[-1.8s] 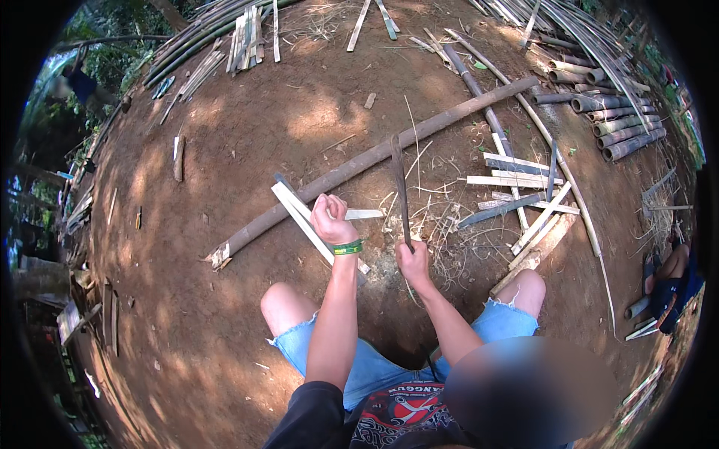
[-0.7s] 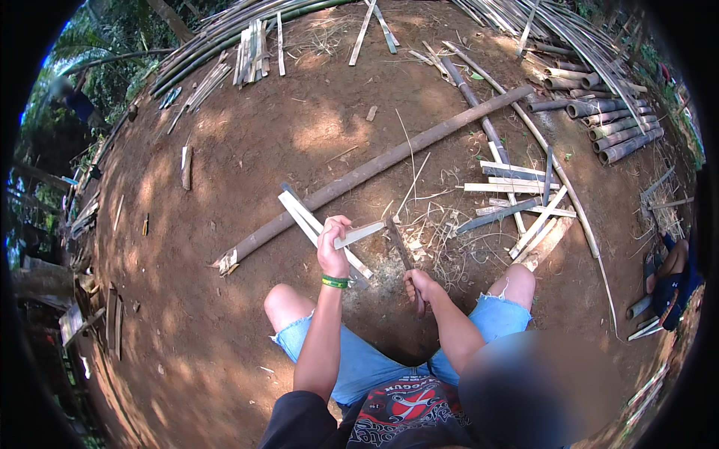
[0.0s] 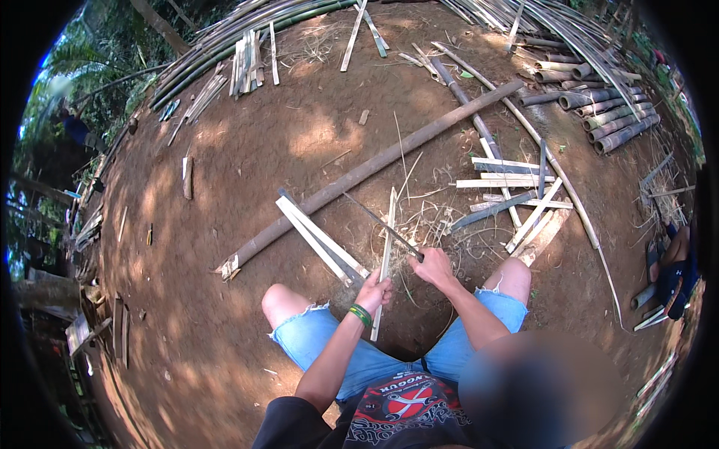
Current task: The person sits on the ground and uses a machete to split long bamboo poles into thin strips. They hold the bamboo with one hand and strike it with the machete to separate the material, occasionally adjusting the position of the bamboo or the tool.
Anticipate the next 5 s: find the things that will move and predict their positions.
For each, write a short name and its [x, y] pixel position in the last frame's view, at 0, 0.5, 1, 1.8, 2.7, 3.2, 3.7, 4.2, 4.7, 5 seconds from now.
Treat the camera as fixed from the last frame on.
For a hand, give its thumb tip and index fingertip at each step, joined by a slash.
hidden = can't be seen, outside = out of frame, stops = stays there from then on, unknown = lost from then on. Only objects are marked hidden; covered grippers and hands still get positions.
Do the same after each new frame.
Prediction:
machete with wooden handle: [391, 230] [375, 255] [426, 155] [413, 176] [422, 151] [372, 218] [395, 212] [419, 134] [361, 244] [438, 119]
flat bamboo strip: [385, 260] [388, 237] [391, 253] [388, 258] [364, 256] [364, 251] [358, 253] [383, 265] [370, 243] [364, 258]
left hand: [389, 278]/[391, 269] [382, 265]/[386, 259] [380, 294]/[388, 284] [385, 286]/[388, 258] [360, 283]/[370, 268] [368, 275]/[376, 264] [365, 273]/[360, 246] [372, 305]/[386, 278] [369, 271]/[378, 256] [364, 293]/[379, 276]
right hand: [412, 259]/[419, 260] [422, 255]/[424, 253] [459, 191]/[462, 191] [448, 205]/[449, 207] [450, 195]/[454, 199] [422, 210]/[423, 206] [438, 232]/[441, 231] [448, 172]/[453, 175] [418, 237]/[421, 236] [459, 157]/[464, 161]

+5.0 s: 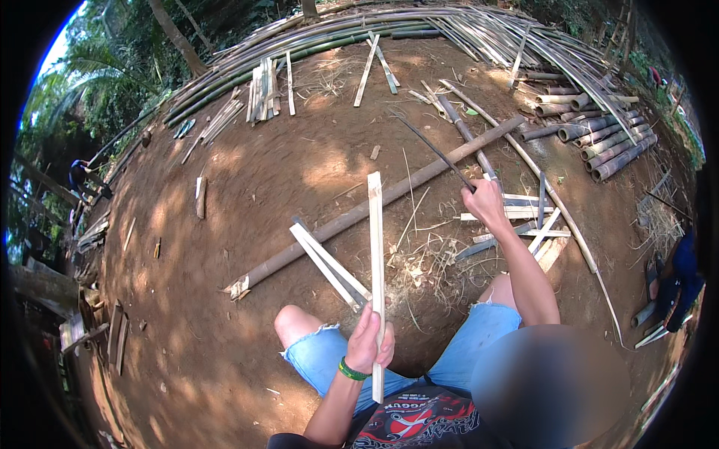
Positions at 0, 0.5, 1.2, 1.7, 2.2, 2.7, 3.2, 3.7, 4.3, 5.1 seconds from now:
machete with wooden handle: [444, 158] [368, 283] [377, 242] [359, 270] [429, 225] [395, 265] [365, 275] [351, 261] [376, 225] [378, 202]
flat bamboo strip: [377, 281] [390, 267] [386, 281] [384, 277] [333, 276] [385, 279] [352, 282] [336, 260] [363, 226] [371, 211]
short pale wooden log: [549, 256] [549, 256] [549, 256] [549, 256] [549, 256] [549, 256] [533, 276] [531, 328] [524, 355] hidden
left hand: [377, 312]/[390, 297] [383, 287]/[387, 268] [380, 301]/[393, 286] [379, 295]/[391, 284] [344, 280]/[343, 268] [406, 287]/[399, 284] [366, 279]/[360, 277] [351, 261]/[345, 257] [383, 228]/[376, 225] [393, 207]/[381, 206]
right hand: [462, 192]/[467, 196] [423, 273]/[428, 271] [430, 248]/[433, 248] [421, 263]/[424, 263] [425, 265]/[435, 275] [405, 299]/[423, 273] [512, 288]/[523, 299] [503, 367]/[514, 374] [481, 396]/[487, 400] [413, 231]/[407, 202]

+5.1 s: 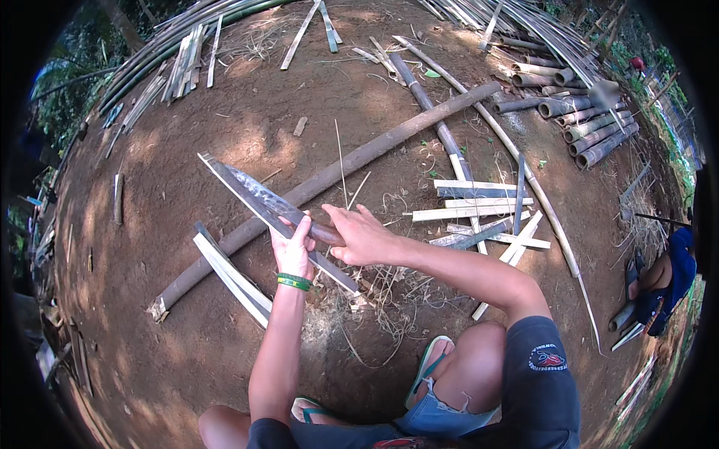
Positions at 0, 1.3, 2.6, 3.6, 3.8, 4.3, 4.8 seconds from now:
machete with wooden handle: [288, 210] [288, 146] [346, 211] [321, 289] [325, 323] [360, 192] [307, 278]
flat bamboo strip: [276, 226] [176, 179] [324, 273] [353, 331] [352, 335] [338, 334] [359, 341]
left hand: [309, 217]/[292, 215] [220, 187]/[239, 177] [338, 318]/[336, 294] [364, 370]/[368, 344] [362, 373]/[366, 350] [345, 368]/[354, 346] [355, 374]/[366, 346]
right hand: [339, 250]/[331, 206] [283, 231]/[304, 215] [395, 241]/[411, 236] [406, 279]/[403, 270] [406, 303]/[405, 296] [422, 234]/[428, 236] [392, 274]/[391, 269]

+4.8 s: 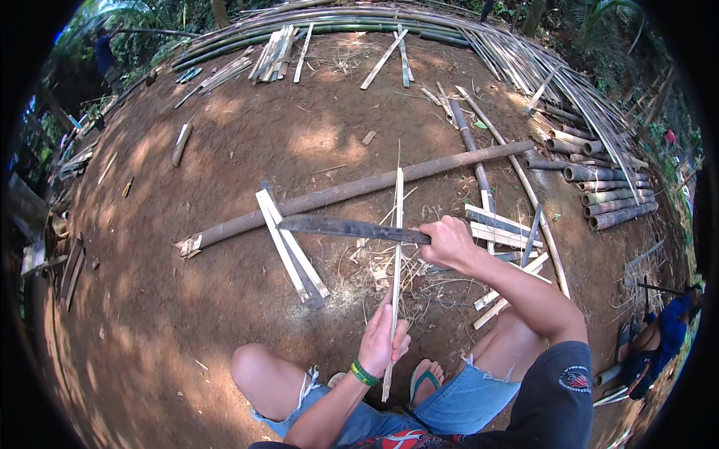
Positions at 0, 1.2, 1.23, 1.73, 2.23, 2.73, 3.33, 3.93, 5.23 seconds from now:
machete with wooden handle: [366, 230] [412, 187] [416, 187] [410, 202] [375, 232] [387, 223] [375, 256] [368, 267] [402, 188]
flat bamboo strip: [397, 281] [391, 275] [393, 276] [372, 272] [394, 274] [400, 276] [390, 276] [375, 263] [401, 280]
left hand: [387, 305]/[398, 290] [373, 293]/[383, 331] [375, 293]/[384, 330] [361, 288]/[379, 287] [382, 295]/[392, 274] [390, 298]/[391, 275] [380, 300]/[387, 278] [368, 287]/[383, 281] [395, 309]/[397, 285]
right hand: [430, 241]/[429, 240] [455, 205]/[452, 199] [459, 202]/[457, 196] [451, 228]/[455, 232] [435, 245]/[434, 242] [445, 238]/[443, 237] [436, 249]/[432, 247] [431, 271]/[431, 270] [449, 212]/[450, 216]

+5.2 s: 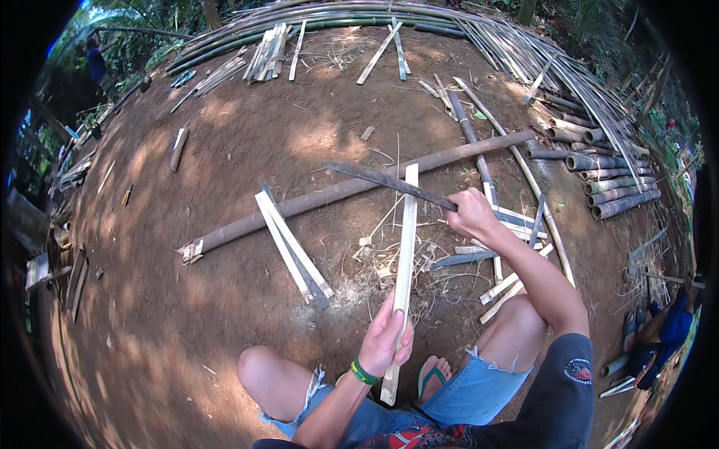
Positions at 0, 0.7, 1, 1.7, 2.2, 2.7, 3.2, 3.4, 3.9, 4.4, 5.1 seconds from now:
machete with wooden handle: [402, 186] [381, 245] [473, 145] [375, 253] [376, 257] [452, 156] [388, 210] [395, 207] [470, 160] [367, 259] [362, 286]
flat bamboo strip: [404, 281] [392, 276] [427, 278] [389, 281] [381, 274] [414, 272] [302, 295] [331, 301] [411, 274] [381, 252] [383, 264]
left hand: [399, 311]/[400, 286] [384, 298]/[392, 277] [404, 319]/[419, 297] [381, 300]/[392, 283] [378, 290]/[383, 277] [397, 309]/[407, 291] [329, 271]/[314, 269] [355, 281]/[344, 280] [374, 317]/[407, 302] [397, 297]/[376, 269] [396, 315]/[383, 280]
right hand: [451, 210]/[452, 213] [443, 251]/[438, 248] [489, 175]/[494, 185] [440, 255]/[439, 252] [440, 262]/[441, 263] [468, 190]/[475, 204] [406, 259]/[417, 268] [399, 246]/[414, 257] [453, 193]/[462, 203] [417, 272]/[426, 271] [424, 279]/[424, 276]

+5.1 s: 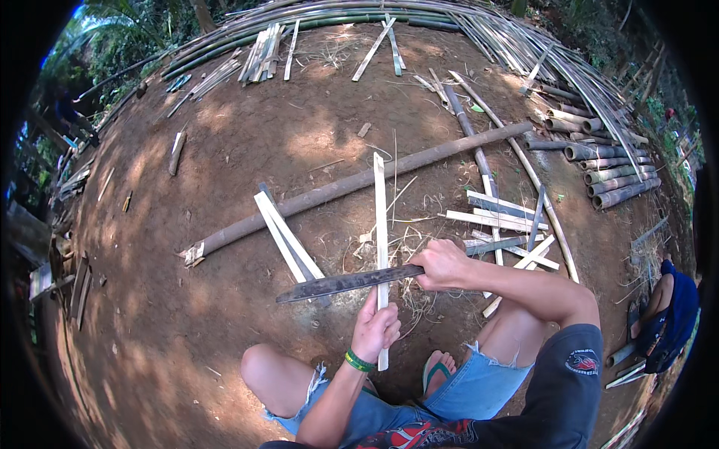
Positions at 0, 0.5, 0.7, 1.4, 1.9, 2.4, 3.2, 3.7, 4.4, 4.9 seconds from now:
machete with wooden handle: [362, 281] [391, 191] [469, 141] [361, 292] [455, 133] [376, 253] [457, 187] [462, 268] stops
flat bamboo strip: [382, 258] [369, 253] [390, 244] [361, 229] [433, 244] [383, 254] [316, 251] [253, 254] [274, 250] [290, 247]
left hand: [397, 309]/[383, 274] [386, 313]/[368, 275] [398, 324]/[390, 282] [376, 298]/[352, 268] [413, 333]/[401, 295] [394, 301]/[374, 274] [342, 279]/[329, 279] [263, 262]/[245, 251] [251, 210]/[247, 225] [296, 219]/[272, 209]
right hand: [424, 272]/[424, 269] [440, 199]/[438, 197] [488, 171]/[493, 178] [423, 275]/[420, 266] [479, 162]/[484, 170] [434, 254]/[434, 251] [477, 221]/[480, 218] [478, 296]/[482, 275] [467, 302]/[475, 281] [465, 304]/[472, 296]

